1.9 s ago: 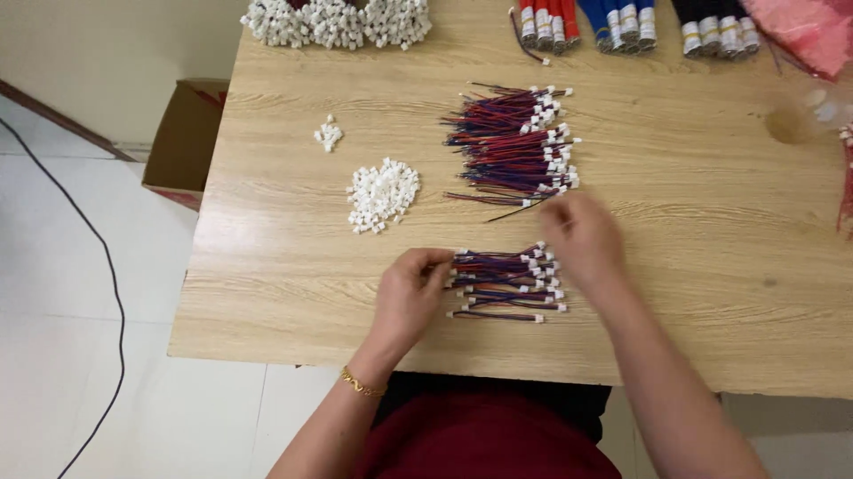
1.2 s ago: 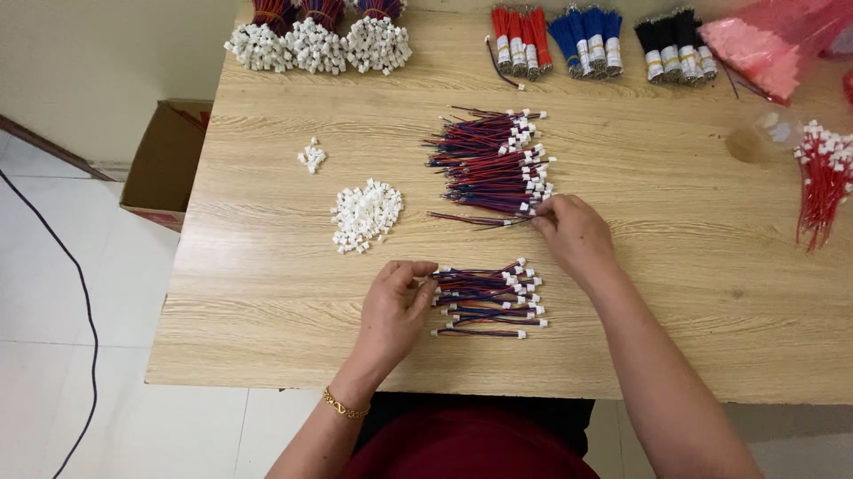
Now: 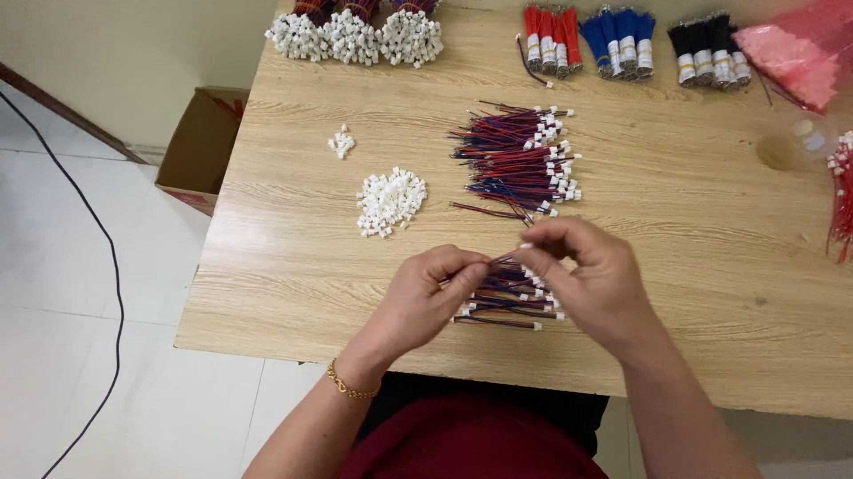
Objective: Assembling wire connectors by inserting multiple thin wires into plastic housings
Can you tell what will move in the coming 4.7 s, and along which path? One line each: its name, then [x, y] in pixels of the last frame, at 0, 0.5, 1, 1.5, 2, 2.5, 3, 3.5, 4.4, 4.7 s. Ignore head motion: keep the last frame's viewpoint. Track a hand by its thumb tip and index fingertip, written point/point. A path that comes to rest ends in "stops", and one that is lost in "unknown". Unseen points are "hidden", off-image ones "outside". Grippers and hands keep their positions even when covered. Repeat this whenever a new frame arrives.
red, blue and black wire set with white plug: [496, 259] [505, 260] [481, 264] [479, 269] [466, 275] [484, 262] [489, 262] [480, 281] stops
small white connector housing: hidden hidden hidden hidden hidden hidden [432, 238] [466, 275] [466, 285] [467, 283]
left hand: [484, 266]/[495, 263] [460, 273]/[467, 274] [470, 273]/[474, 259] [470, 267]/[474, 268] [452, 272]/[459, 278] [406, 230]/[402, 223] [438, 244]/[434, 238] [466, 281]/[463, 266] [462, 286]/[467, 275] [461, 286]/[468, 274]
right hand: [524, 250]/[527, 230] [552, 248]/[547, 229] [491, 270]/[489, 271] [489, 277]/[489, 279] [468, 281]/[464, 278] [483, 267]/[482, 267] [489, 262]/[486, 265] [486, 286]/[485, 287] [486, 292]/[488, 297] [484, 295]/[491, 300]

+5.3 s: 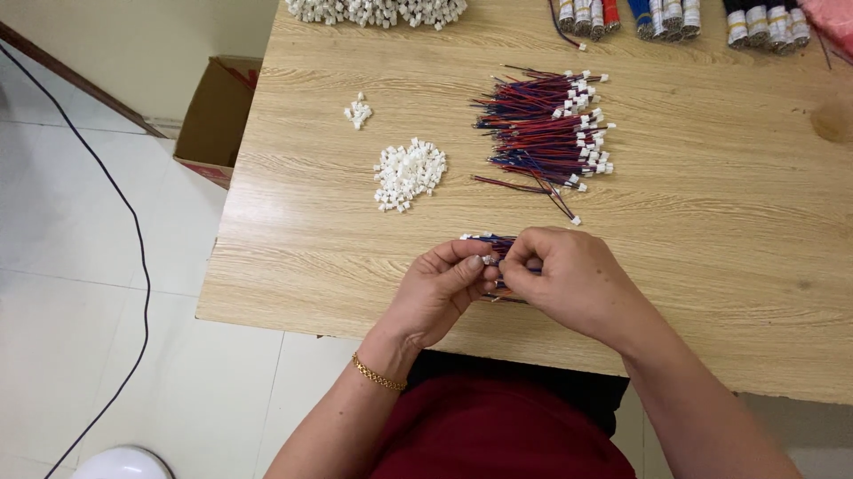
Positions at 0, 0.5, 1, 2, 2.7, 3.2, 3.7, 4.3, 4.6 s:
red, blue and black wire set with white plug: [503, 263] [502, 263] [507, 261] [505, 258] [508, 259] [511, 258] [517, 252] hidden hidden
red, blue and black wire set with white plug: [554, 197] [554, 197] [554, 197] [554, 197] [554, 197] [554, 197] [554, 197] [555, 175] [535, 246]
left hand: [481, 260]/[488, 247] [484, 260]/[489, 249] [488, 258]/[492, 246] [482, 251]/[488, 245] [483, 253]/[490, 244] [488, 255]/[493, 245] [478, 261]/[483, 251] [485, 239]/[489, 211] [526, 262]/[530, 230]
right hand: [506, 274]/[512, 276] [505, 267]/[512, 269] [507, 267]/[515, 269] [498, 273]/[497, 270] [505, 261]/[514, 260] [503, 251]/[509, 259] [557, 229]/[566, 218] [577, 213]/[581, 210] [540, 253]/[535, 246]

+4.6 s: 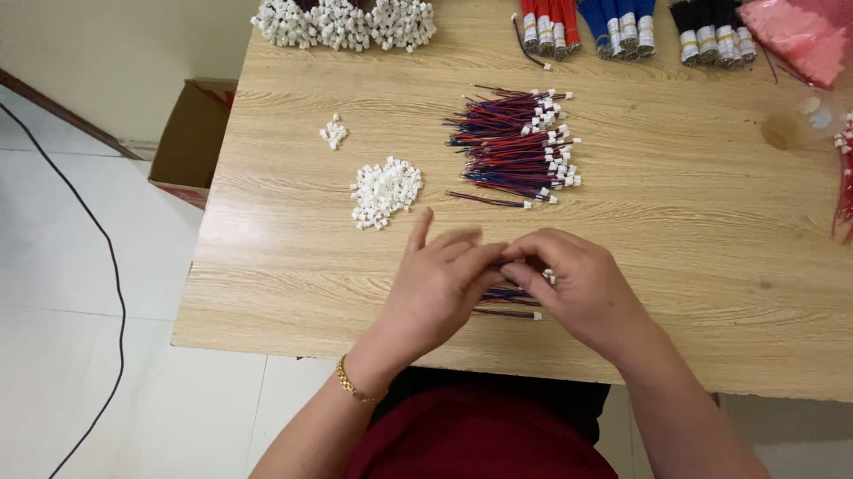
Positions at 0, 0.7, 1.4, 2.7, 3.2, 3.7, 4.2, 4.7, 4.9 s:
red, blue and black wire set with white plug: [507, 259] [490, 258] [472, 261] [482, 258] [490, 249] [497, 263] [482, 270] [495, 278] [500, 281]
small white connector housing: hidden hidden hidden hidden hidden [462, 251] [470, 260] [481, 269] [476, 273]
left hand: [501, 275]/[503, 244] [446, 272]/[453, 276] [447, 257]/[462, 256] [405, 226]/[403, 215] [408, 215]/[406, 213] [458, 257]/[461, 244] [465, 261]/[473, 260] [478, 269]/[483, 266] [472, 272]/[478, 272]
right hand: [514, 265]/[508, 259] [540, 243]/[533, 227] [488, 268]/[486, 268] [487, 263]/[488, 266] [488, 256]/[488, 257] [492, 262]/[495, 264] [485, 269]/[484, 266] [495, 277]/[498, 274] [489, 282]/[492, 279]

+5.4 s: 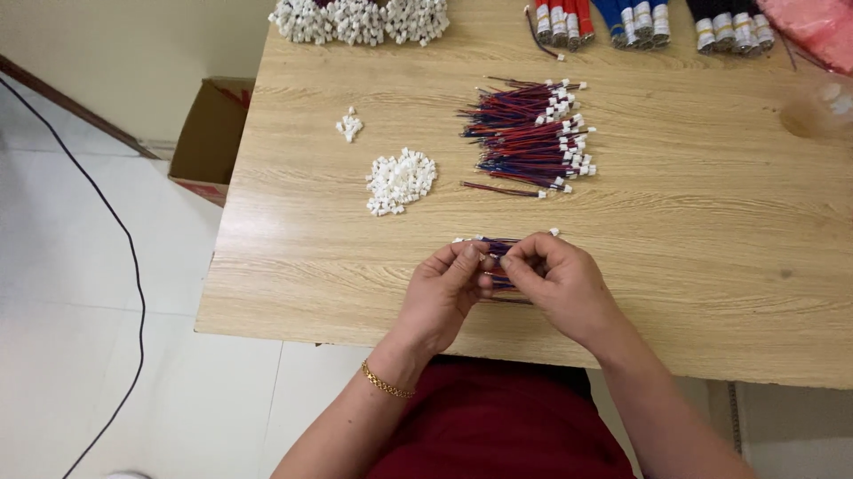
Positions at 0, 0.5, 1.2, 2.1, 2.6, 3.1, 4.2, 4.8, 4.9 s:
red, blue and black wire set with white plug: [509, 257] [504, 266] [507, 266] [522, 251] [502, 232] [564, 247] [501, 244] [505, 252] [505, 254]
small white connector housing: [482, 255] [482, 267] [485, 270] [477, 242] [473, 228] hidden [484, 243] [489, 253] [491, 255]
left hand: [474, 248]/[486, 248] [473, 255]/[486, 257] [478, 256]/[490, 261] [499, 252]/[503, 256] [466, 223]/[478, 239] [437, 211]/[379, 218] [474, 236]/[486, 237] [482, 246]/[492, 247] [484, 248]/[493, 249]

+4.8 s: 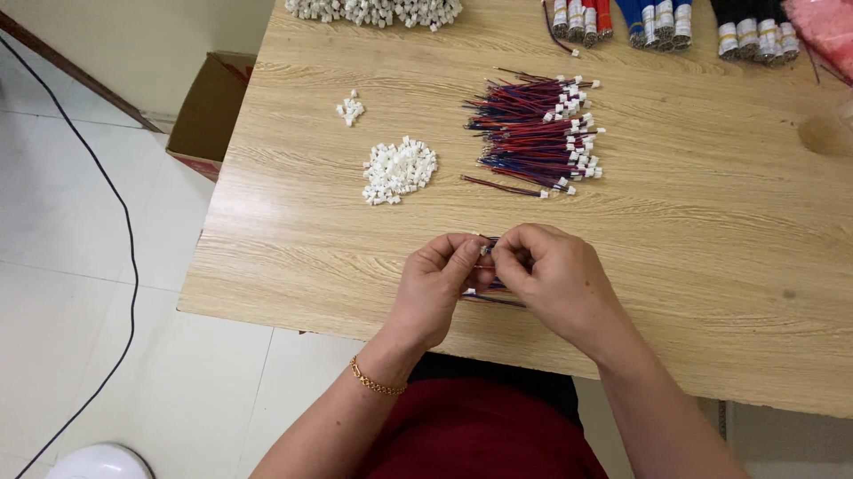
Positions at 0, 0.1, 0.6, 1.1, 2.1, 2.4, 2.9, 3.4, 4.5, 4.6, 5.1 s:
red, blue and black wire set with white plug: [503, 186] [503, 186] [503, 186] [503, 186] [503, 186] [502, 187] [534, 215] [544, 232] [503, 227] stops
small white connector housing: [484, 249] [485, 251] [486, 239] [489, 243] [475, 233] [475, 232] hidden hidden hidden hidden hidden
left hand: [477, 241]/[488, 243] [479, 243]/[488, 245] [477, 230]/[487, 234] [480, 234]/[483, 223] [469, 237]/[470, 231] [464, 235]/[465, 227] [529, 220]/[528, 194] [492, 237]/[494, 251] [494, 224]/[493, 233] [486, 213]/[495, 226] [486, 224]/[491, 226]
right hand: [496, 254]/[499, 256] [494, 255]/[497, 258] [496, 257]/[492, 253] [502, 252]/[505, 256] [535, 221]/[538, 210] [540, 206]/[541, 191] [543, 219]/[541, 206] [597, 229]/[592, 224] [509, 227]/[504, 226] [513, 228]/[511, 227] [512, 224]/[510, 221]

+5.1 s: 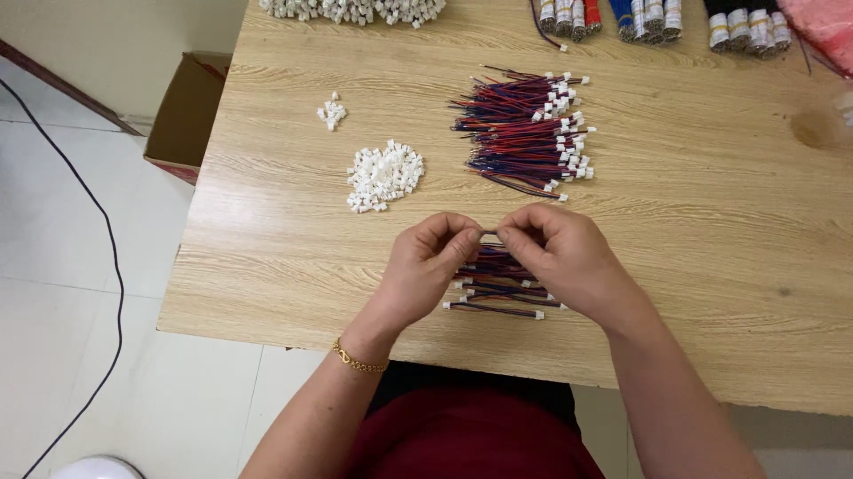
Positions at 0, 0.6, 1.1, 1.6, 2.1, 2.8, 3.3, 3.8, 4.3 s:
red, blue and black wire set with white plug: [493, 233] [502, 231] [503, 231] [498, 241] [502, 243] [498, 248] stops
small white connector housing: hidden hidden hidden [467, 228] [485, 241] [484, 246] [475, 244] [480, 248] [481, 250]
left hand: [476, 233]/[481, 234] [425, 213]/[422, 202] [414, 208]/[420, 205] [461, 225]/[462, 209] [479, 240]/[486, 233] [480, 245]/[483, 244] [467, 239]/[477, 234] [469, 242]/[481, 237] [472, 244]/[483, 240]
right hand: [503, 233]/[500, 230] [499, 234]/[499, 234] [505, 234]/[503, 236] [495, 245]/[498, 244] [497, 246]/[502, 248] [498, 254]/[497, 252] [500, 257]/[502, 258] stops

